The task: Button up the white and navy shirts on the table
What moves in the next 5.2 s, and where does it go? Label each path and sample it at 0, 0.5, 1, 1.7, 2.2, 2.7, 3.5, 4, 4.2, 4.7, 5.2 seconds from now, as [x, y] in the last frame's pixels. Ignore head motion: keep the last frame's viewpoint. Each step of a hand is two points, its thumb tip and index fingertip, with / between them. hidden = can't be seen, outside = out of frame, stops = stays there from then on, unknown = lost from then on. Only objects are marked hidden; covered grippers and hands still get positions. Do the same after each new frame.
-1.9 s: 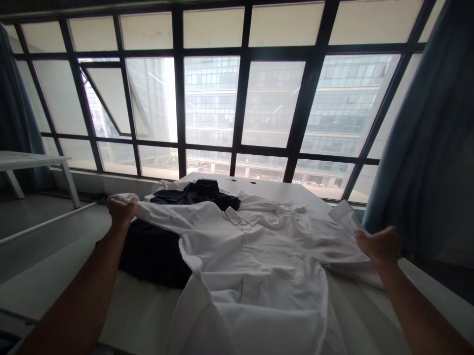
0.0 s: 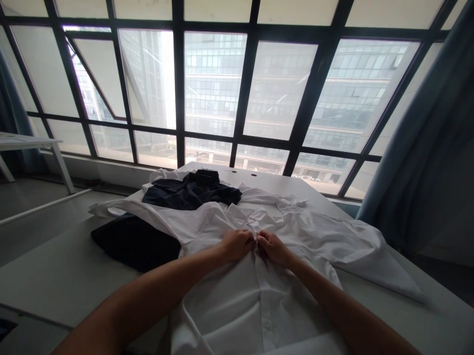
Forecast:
white long-sleeved shirt: [256, 276] [257, 280] [259, 282] [263, 282] [262, 278] [250, 258] [257, 273] [258, 278] stops
left hand: [254, 242]/[253, 243] [251, 234]/[250, 237] [250, 232]/[248, 234] [261, 251]/[257, 258] [255, 252]/[243, 260] [238, 213]/[231, 219] [240, 224]/[237, 222] [237, 221]/[235, 224] [231, 219]/[234, 218] [235, 227]/[233, 220] [211, 215]/[210, 213]
right hand: [255, 237]/[258, 242] [267, 238]/[268, 243] [260, 264]/[267, 273] [262, 249]/[266, 254] [272, 265]/[280, 272] [257, 208]/[261, 217] [274, 235]/[273, 228] [270, 235]/[279, 242] [271, 242]/[280, 243] [285, 222]/[289, 229] [303, 237]/[305, 240]

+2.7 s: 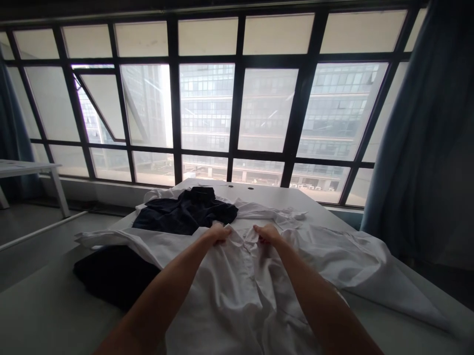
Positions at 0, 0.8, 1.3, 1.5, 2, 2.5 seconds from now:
white long-sleeved shirt: [248, 284] [256, 304] [256, 311] stops
left hand: [233, 232]/[226, 240] [235, 246]/[232, 244] [231, 243]/[229, 247] [224, 241]/[228, 240] [228, 250]/[227, 242] [203, 237]/[203, 235]
right hand: [253, 226]/[258, 236] [272, 256]/[270, 248] [266, 258]/[277, 264] [269, 265]/[278, 266] [282, 241]/[287, 248] [304, 256]/[306, 260]

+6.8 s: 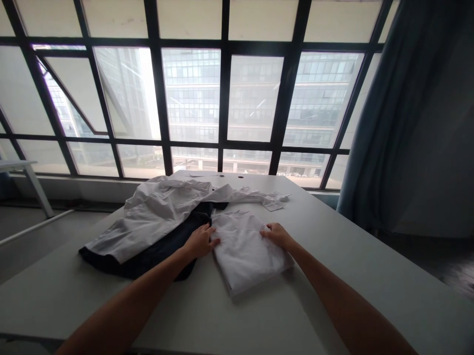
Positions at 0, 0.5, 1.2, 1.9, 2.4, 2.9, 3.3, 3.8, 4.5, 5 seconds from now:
white button-up shirt: [246, 247] [244, 247] [250, 242] [252, 263] [254, 270] [243, 263] [241, 266] [244, 263] [247, 261] [251, 263]
left hand: [220, 240]/[217, 229] [218, 241]/[216, 230] [220, 234]/[215, 238] [219, 231]/[225, 233] [240, 239]/[243, 234] [199, 211]/[203, 212] [221, 260]/[224, 248] [217, 261]/[218, 260] [129, 189]/[126, 188] [234, 252]/[234, 248]

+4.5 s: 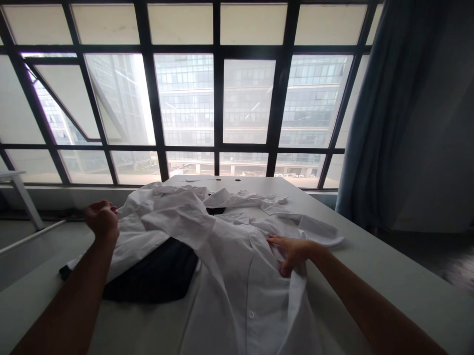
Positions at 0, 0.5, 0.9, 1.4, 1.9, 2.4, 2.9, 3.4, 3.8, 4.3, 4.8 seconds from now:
white button-up shirt: [244, 276] [249, 277] [254, 285] [251, 282] [247, 282] [247, 281] [248, 282] [248, 284] [246, 281] [246, 284] [248, 285]
left hand: [114, 200]/[110, 199] [231, 264]/[231, 259] [244, 276]/[233, 282] [243, 258]/[241, 257] [238, 254]/[238, 259] [240, 255]/[240, 259] [241, 257]/[241, 262] [247, 271]/[248, 274] [239, 245]/[239, 256] [240, 250]/[238, 255] [236, 249]/[235, 253]
right hand: [284, 273]/[266, 243] [249, 254]/[238, 253] [249, 260]/[252, 259] [244, 245]/[246, 252] [243, 253]/[244, 257] [246, 256]/[247, 260] [250, 259]/[251, 263] [244, 251]/[243, 249] [245, 241]/[246, 247] [238, 251]/[242, 258] [244, 250]/[245, 256]

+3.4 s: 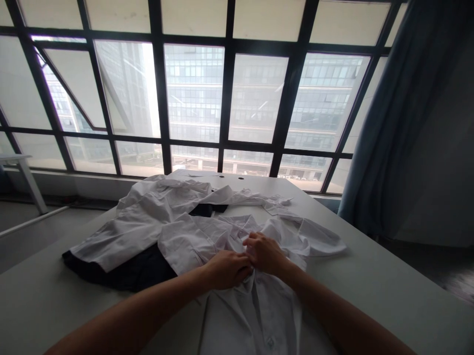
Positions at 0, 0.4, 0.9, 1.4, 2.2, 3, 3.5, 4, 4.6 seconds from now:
left hand: [249, 270]/[250, 273] [242, 243]/[242, 254] [243, 248]/[240, 253] [239, 247]/[238, 250] [246, 265]/[247, 267] [234, 238]/[227, 250] [242, 241]/[234, 252] [242, 244]/[234, 245] [219, 233]/[214, 235]
right hand: [246, 250]/[245, 247] [248, 240]/[249, 246] [241, 249]/[244, 256] [247, 249]/[248, 255] [261, 237]/[255, 235] [275, 231]/[271, 231] [258, 237]/[269, 252] [267, 256]/[271, 253] [275, 231]/[271, 225]

